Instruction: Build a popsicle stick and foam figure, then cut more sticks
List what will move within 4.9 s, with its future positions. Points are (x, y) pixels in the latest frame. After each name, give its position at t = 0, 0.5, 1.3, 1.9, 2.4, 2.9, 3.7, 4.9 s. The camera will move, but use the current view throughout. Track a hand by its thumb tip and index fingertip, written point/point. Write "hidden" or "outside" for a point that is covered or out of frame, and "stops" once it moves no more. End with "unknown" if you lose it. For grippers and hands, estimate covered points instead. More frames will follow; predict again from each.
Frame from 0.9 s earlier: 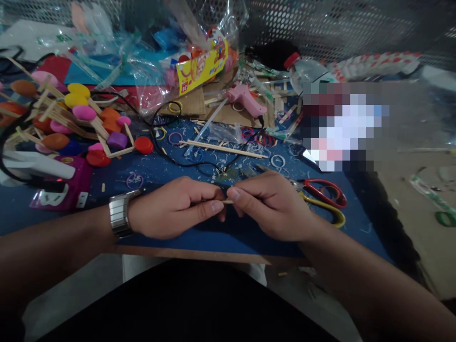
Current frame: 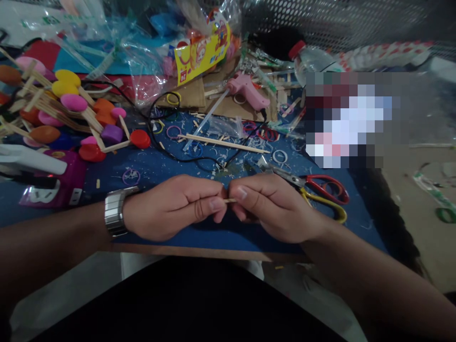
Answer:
thin wooden stick: (228, 200) (229, 200) (233, 195) (227, 233) (232, 208) (234, 209) (233, 209) (242, 206)
red and black utility knife: hidden hidden hidden (284, 196) (273, 238) (258, 236) (250, 229) (246, 231)
left hand: (226, 201)/(215, 223) (227, 201)/(215, 224) (230, 200)/(213, 211) (217, 236)/(224, 226) (227, 213)/(229, 207) (223, 215)/(228, 214) (224, 214)/(227, 214) (237, 238)/(230, 208)
right hand: (229, 190)/(239, 223) (230, 189)/(243, 223) (236, 188)/(255, 212) (282, 200)/(279, 179) (279, 248)/(266, 223) (270, 252)/(258, 220) (262, 257)/(252, 224) (260, 258)/(248, 225)

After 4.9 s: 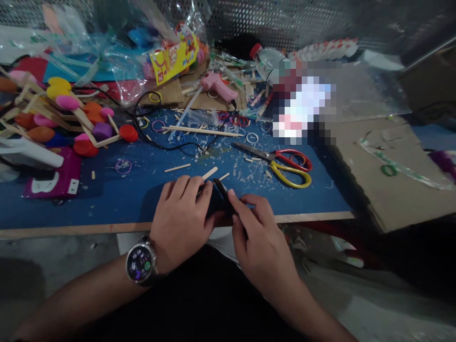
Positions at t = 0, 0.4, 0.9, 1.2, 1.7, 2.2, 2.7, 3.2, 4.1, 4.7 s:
red and black utility knife: (225, 199) (225, 198) (225, 199) (226, 199) (225, 198) (224, 197) (231, 204) (229, 199) (231, 200) (234, 202)
left hand: (219, 206)/(211, 184) (211, 210)/(212, 182) (211, 212)/(212, 183) (209, 211)/(212, 184) (218, 217)/(212, 182) (218, 218)/(212, 182) (212, 215)/(212, 183) stops
right hand: (238, 219)/(225, 192) (239, 221)/(225, 195) (236, 216)/(223, 193) (238, 220)/(225, 197) (237, 211)/(222, 190) (238, 212)/(222, 189) (242, 220)/(227, 197) (239, 211)/(225, 193) (242, 214)/(227, 194) (247, 219)/(235, 198)

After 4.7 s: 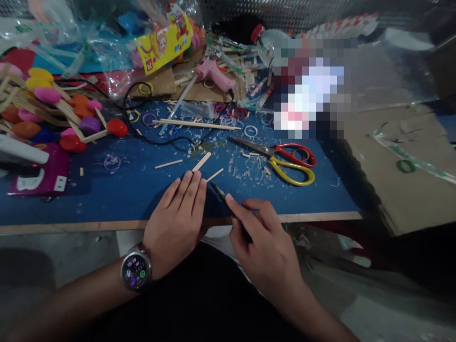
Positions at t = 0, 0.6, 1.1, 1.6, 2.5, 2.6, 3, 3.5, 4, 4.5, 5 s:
thin wooden stick: (210, 179) (211, 177) (212, 176) (212, 178) (210, 178) (204, 182) (202, 182) (199, 160) (194, 145) (192, 157) (192, 160)
red and black utility knife: (226, 201) (223, 199) (223, 199) (222, 199) (260, 191) (261, 181) (249, 153) (207, 151) stops
left hand: (204, 213)/(207, 180) (204, 211)/(205, 180) (202, 206)/(205, 178) (202, 207)/(206, 179) (216, 207)/(207, 176) (198, 191)/(200, 175) (190, 182)/(188, 185) (177, 156)/(175, 164) (189, 151)/(189, 164) (192, 160)/(201, 174) (189, 157)/(191, 179)
right hand: (239, 220)/(226, 198) (236, 217)/(222, 196) (234, 216)/(219, 195) (235, 216)/(221, 197) (263, 198)/(252, 176) (263, 186)/(254, 166) (254, 158)/(242, 140) (213, 125)/(214, 153) (191, 122)/(208, 162) (186, 142)/(205, 176) (191, 147)/(205, 178)

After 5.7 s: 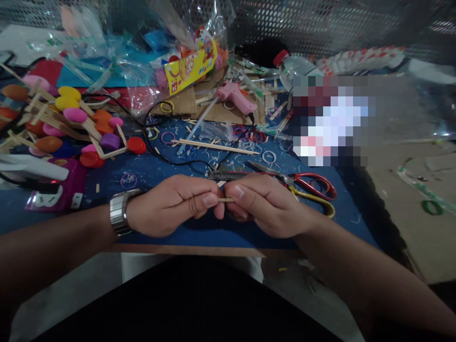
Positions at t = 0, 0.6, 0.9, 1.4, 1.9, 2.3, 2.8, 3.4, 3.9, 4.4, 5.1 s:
thin wooden stick: (222, 199) (220, 187) (218, 190) (217, 185) (231, 203) (219, 208) (211, 210) (224, 203) (225, 205) stops
red and black utility knife: (231, 175) (231, 175) (231, 175) (231, 175) (249, 176) (252, 183) (264, 222) (242, 233) (241, 242) (237, 241) (232, 230)
left hand: (221, 196)/(218, 219) (219, 192)/(212, 196) (216, 194)/(206, 200) (215, 191)/(208, 197) (222, 207)/(213, 205) (217, 216)/(210, 211) (213, 215)/(208, 210) (210, 246)/(215, 210) (217, 249)/(216, 211) (215, 247)/(216, 211) (205, 236)/(217, 211)
right hand: (229, 190)/(234, 222) (222, 190)/(224, 195) (225, 188)/(222, 198) (222, 185)/(224, 198) (263, 179)/(256, 169) (266, 196)/(265, 185) (283, 242)/(266, 207) (251, 256)/(240, 213) (253, 271)/(234, 222) (248, 273)/(230, 224) (241, 260)/(229, 227)

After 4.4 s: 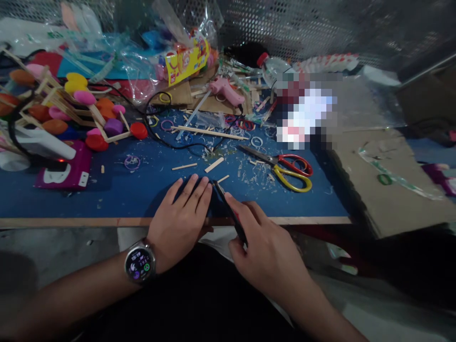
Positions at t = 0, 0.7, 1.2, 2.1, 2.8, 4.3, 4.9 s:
red and black utility knife: (232, 211) (226, 202) (223, 199) (228, 201) (224, 194) (241, 204) (237, 203)
left hand: (213, 218)/(212, 185) (204, 207)/(213, 185) (203, 207)/(211, 184) (206, 208)/(212, 183) (204, 209)/(211, 182) (203, 213)/(208, 183) (207, 213)/(206, 180)
right hand: (242, 234)/(225, 195) (236, 221)/(225, 197) (234, 218)/(222, 194) (238, 221)/(226, 197) (234, 209)/(220, 188) (244, 214)/(232, 191) (240, 213)/(229, 191)

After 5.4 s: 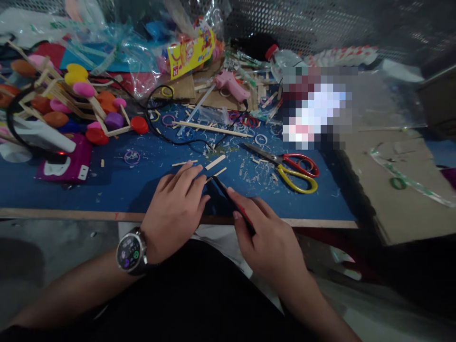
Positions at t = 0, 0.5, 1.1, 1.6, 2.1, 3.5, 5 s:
thin wooden stick: (212, 177) (207, 173) (213, 152) (220, 118) (217, 155) (210, 146) (162, 96)
red and black utility knife: (234, 201) (245, 194) (237, 169) (241, 163) stops
left hand: (205, 194)/(206, 178) (195, 174)/(195, 178) (192, 158)/(199, 158) (209, 128)/(205, 144) (216, 157)/(215, 161) (215, 143)/(219, 156) (169, 88)/(176, 100)
right hand: (237, 213)/(227, 188) (251, 203)/(242, 182) (238, 172)/(234, 159) (295, 155)/(286, 150) (214, 145)/(236, 167) (238, 120)/(236, 142) (292, 169)/(279, 159)

